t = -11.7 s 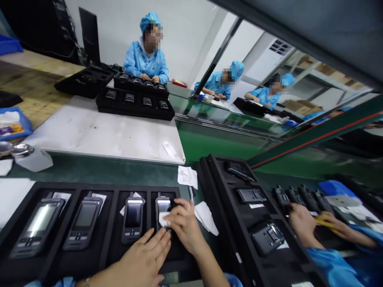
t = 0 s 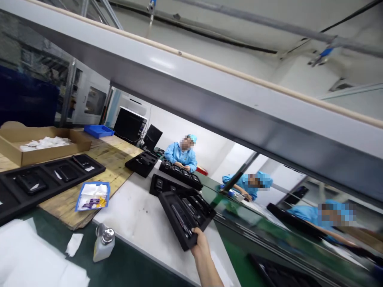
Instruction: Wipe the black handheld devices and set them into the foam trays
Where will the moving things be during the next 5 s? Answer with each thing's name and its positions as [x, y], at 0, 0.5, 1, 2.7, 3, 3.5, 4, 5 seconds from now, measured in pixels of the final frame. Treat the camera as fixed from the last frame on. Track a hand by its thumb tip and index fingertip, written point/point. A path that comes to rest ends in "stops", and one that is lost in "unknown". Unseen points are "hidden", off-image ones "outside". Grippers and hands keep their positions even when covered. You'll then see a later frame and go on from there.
black foam tray: [186, 215] outside outside outside stops
black handheld device: hidden [190, 263] outside outside outside outside outside outside

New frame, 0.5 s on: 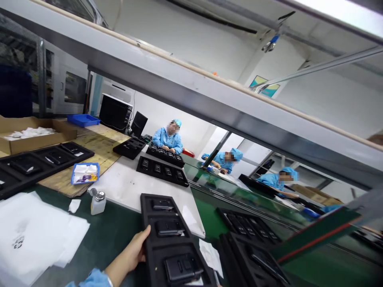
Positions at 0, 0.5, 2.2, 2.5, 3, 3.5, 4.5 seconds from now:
black foam tray: [171, 243] outside outside stops
black handheld device: [162, 206] [136, 241] [98, 271] [126, 282] [130, 281] [130, 280] outside
black handheld device: [169, 229] [166, 275] hidden [136, 283] [139, 284] [138, 284] outside
black handheld device: [181, 267] outside outside stops
left hand: [152, 226]/[154, 236] outside [100, 276]/[101, 246] outside/[130, 260] [130, 282]/[133, 259] [131, 282]/[133, 259] outside/[133, 280]

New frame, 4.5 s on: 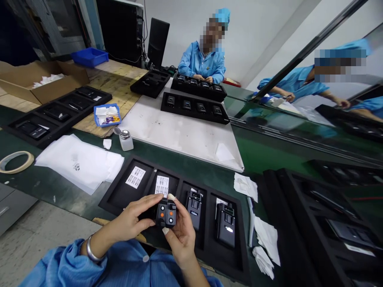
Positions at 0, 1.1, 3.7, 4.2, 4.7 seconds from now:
white cleaning wipe: [263, 261] [263, 261] hidden [114, 138] [115, 138]
black handheld device: [162, 212] [160, 181] [154, 191] hidden hidden
black handheld device: [171, 214] [167, 187] [162, 191] hidden hidden
left hand: [151, 219]/[162, 197] [162, 179]/[159, 174] [159, 208]/[159, 205] unknown
right hand: [168, 225]/[176, 202] [166, 184]/[170, 174] unknown

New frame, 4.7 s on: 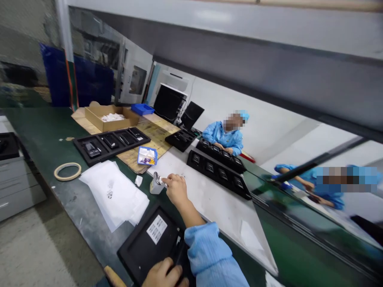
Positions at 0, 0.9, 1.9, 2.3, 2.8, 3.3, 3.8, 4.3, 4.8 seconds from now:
white cleaning wipe: [163, 181] [199, 264] [201, 267] [199, 272] outside outside stops
black handheld device: hidden [186, 250] [186, 250] [187, 251] [186, 250] [190, 247] [184, 245] [197, 272] [191, 277]
black handheld device: hidden [196, 255] [198, 255] [198, 256] [197, 263] [202, 264] [192, 253] outside outside
right hand: [170, 182]/[161, 179] [206, 274]/[193, 265] [207, 276]/[193, 266] [204, 278]/[191, 271] unknown

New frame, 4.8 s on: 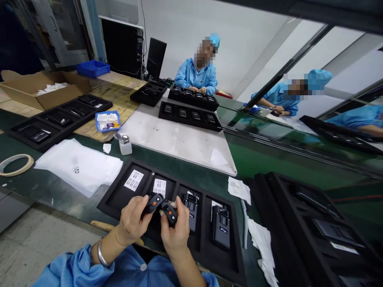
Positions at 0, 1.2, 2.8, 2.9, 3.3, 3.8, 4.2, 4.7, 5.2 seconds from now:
black handheld device: [153, 204] [146, 206] hidden [145, 185] [130, 172] [141, 170] [137, 175] stops
black handheld device: [169, 213] [163, 207] [164, 186] [161, 186] [172, 179] [160, 180] stops
black handheld device: [221, 226] [221, 226] [221, 226] [221, 226] [221, 226] [221, 226] [220, 220] [219, 218] [205, 215]
left hand: [148, 208]/[147, 198] [147, 190]/[150, 183] unknown
right hand: [166, 212]/[178, 198] [167, 194]/[164, 188] [163, 180]/[161, 180] [164, 179]/[162, 180] [172, 177]/[174, 169] [157, 170]/[161, 168] [224, 223]/[229, 216] [218, 227]/[222, 211] [213, 222]/[212, 205]

